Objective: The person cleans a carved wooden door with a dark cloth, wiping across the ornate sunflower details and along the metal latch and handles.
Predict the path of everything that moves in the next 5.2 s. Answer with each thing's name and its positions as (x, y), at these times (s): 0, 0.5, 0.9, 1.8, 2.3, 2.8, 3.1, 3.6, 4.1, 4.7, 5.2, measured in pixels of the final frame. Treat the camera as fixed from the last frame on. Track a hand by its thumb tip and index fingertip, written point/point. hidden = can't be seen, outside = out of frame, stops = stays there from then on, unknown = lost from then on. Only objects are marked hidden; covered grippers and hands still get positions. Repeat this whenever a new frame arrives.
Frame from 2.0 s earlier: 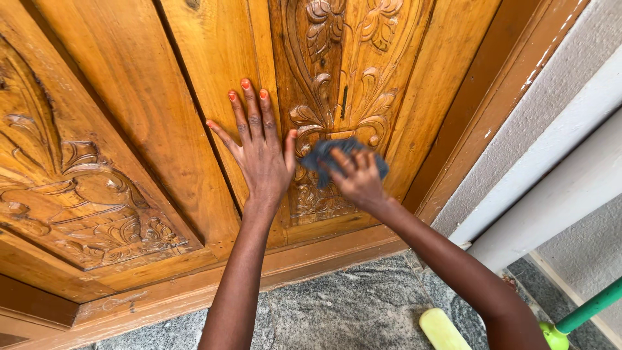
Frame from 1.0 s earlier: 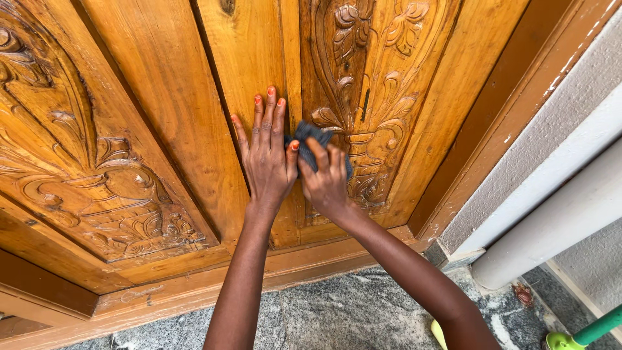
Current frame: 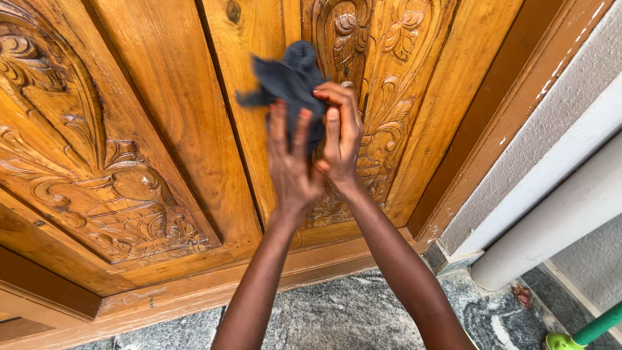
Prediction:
dark grey cloth: (290, 92) (222, 38) (250, 92) (252, 75) (266, 138) (251, 66) (268, 113) (264, 113) (265, 119) (256, 75) (269, 154)
left hand: (323, 162)/(298, 117) (229, 85)/(230, 52) (284, 130)/(273, 98) (274, 105)/(273, 74) (274, 161)/(283, 137) (275, 109)/(272, 65) (288, 147)/(282, 119) (278, 145)/(280, 113) (281, 149)/(280, 122) (276, 118)/(273, 82) (276, 178)/(284, 154)
right hand: (327, 110)/(317, 98) (350, 118)/(352, 99) (354, 122)/(350, 104) (341, 132)/(348, 107) (341, 135)/(347, 110) (339, 136)/(346, 112) (341, 136)/(348, 114) (340, 135)/(348, 114) (337, 137)/(345, 115) stops

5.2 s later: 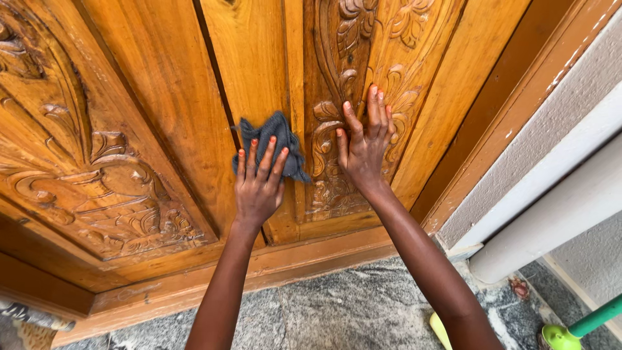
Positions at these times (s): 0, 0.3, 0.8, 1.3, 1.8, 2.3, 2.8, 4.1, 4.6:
dark grey cloth: (269, 148) (256, 71) (247, 56) (262, 127) (251, 5) hidden hidden (167, 49) outside
left hand: (277, 172)/(285, 148) (292, 112)/(275, 74) (284, 95)/(269, 61) (275, 157)/(280, 125) (263, 33)/outside unknown
right hand: (338, 127)/(346, 104) (339, 130)/(348, 105) (336, 133)/(346, 106) (336, 134)/(348, 108) (336, 134)/(349, 104) (336, 138)/(350, 107) (335, 135)/(351, 105) (296, 131)/(298, 101) (296, 134)/(304, 102)

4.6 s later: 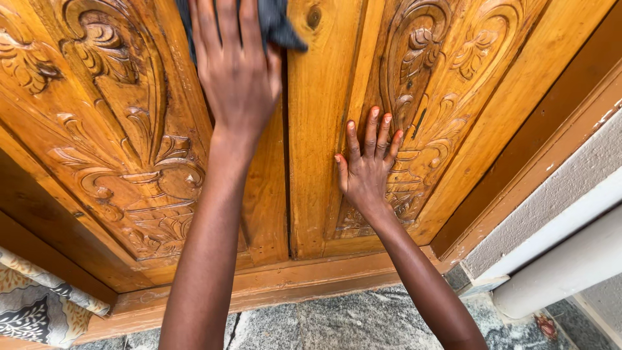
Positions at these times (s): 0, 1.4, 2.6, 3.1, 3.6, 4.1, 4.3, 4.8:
dark grey cloth: (243, 17) (238, 80) (282, 117) (292, 161) (305, 100) (300, 170) (300, 167) (264, 103)
left hand: (258, 54)/outside (267, 111)/(244, 72) (289, 143)/(297, 116) (291, 179)/(310, 154) (311, 130)/(320, 90) (303, 190)/(316, 163) (300, 188)/(316, 162) (289, 124)/(269, 89)
right hand: (337, 152)/(352, 124) (333, 154)/(348, 124) (333, 156)/(348, 128) (333, 155)/(348, 127) (336, 157)/(347, 126) (331, 158)/(344, 129) (333, 157)/(346, 131) (329, 163)/(348, 132)

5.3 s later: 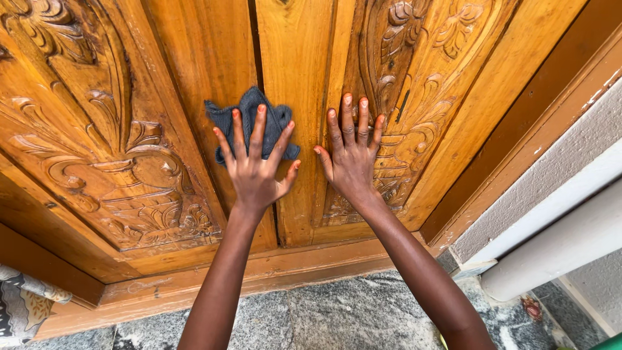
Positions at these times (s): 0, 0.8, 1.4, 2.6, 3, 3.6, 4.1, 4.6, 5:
dark grey cloth: (251, 125) (231, 115) (238, 133) (287, 104) (290, 124) (241, 101) (244, 128) (219, 87) (132, 101)
left hand: (296, 154)/(292, 126) (266, 130)/(245, 108) (259, 146)/(253, 122) (291, 123)/(310, 94) (307, 142)/(313, 117) (243, 120)/(259, 91) (245, 144)/(259, 117) (218, 110)/(232, 75) (161, 130)/(146, 87)

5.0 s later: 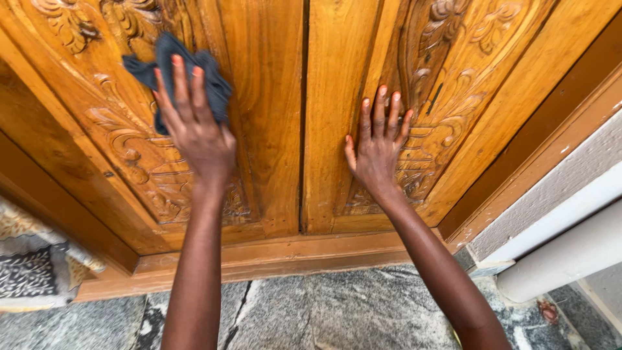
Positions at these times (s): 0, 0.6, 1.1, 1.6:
dark grey cloth: (182, 83) (186, 71) (215, 90) (217, 98)
left hand: (203, 111)/(197, 69) (204, 105)/(193, 59) (225, 120)/(229, 79) (223, 129)/(230, 81)

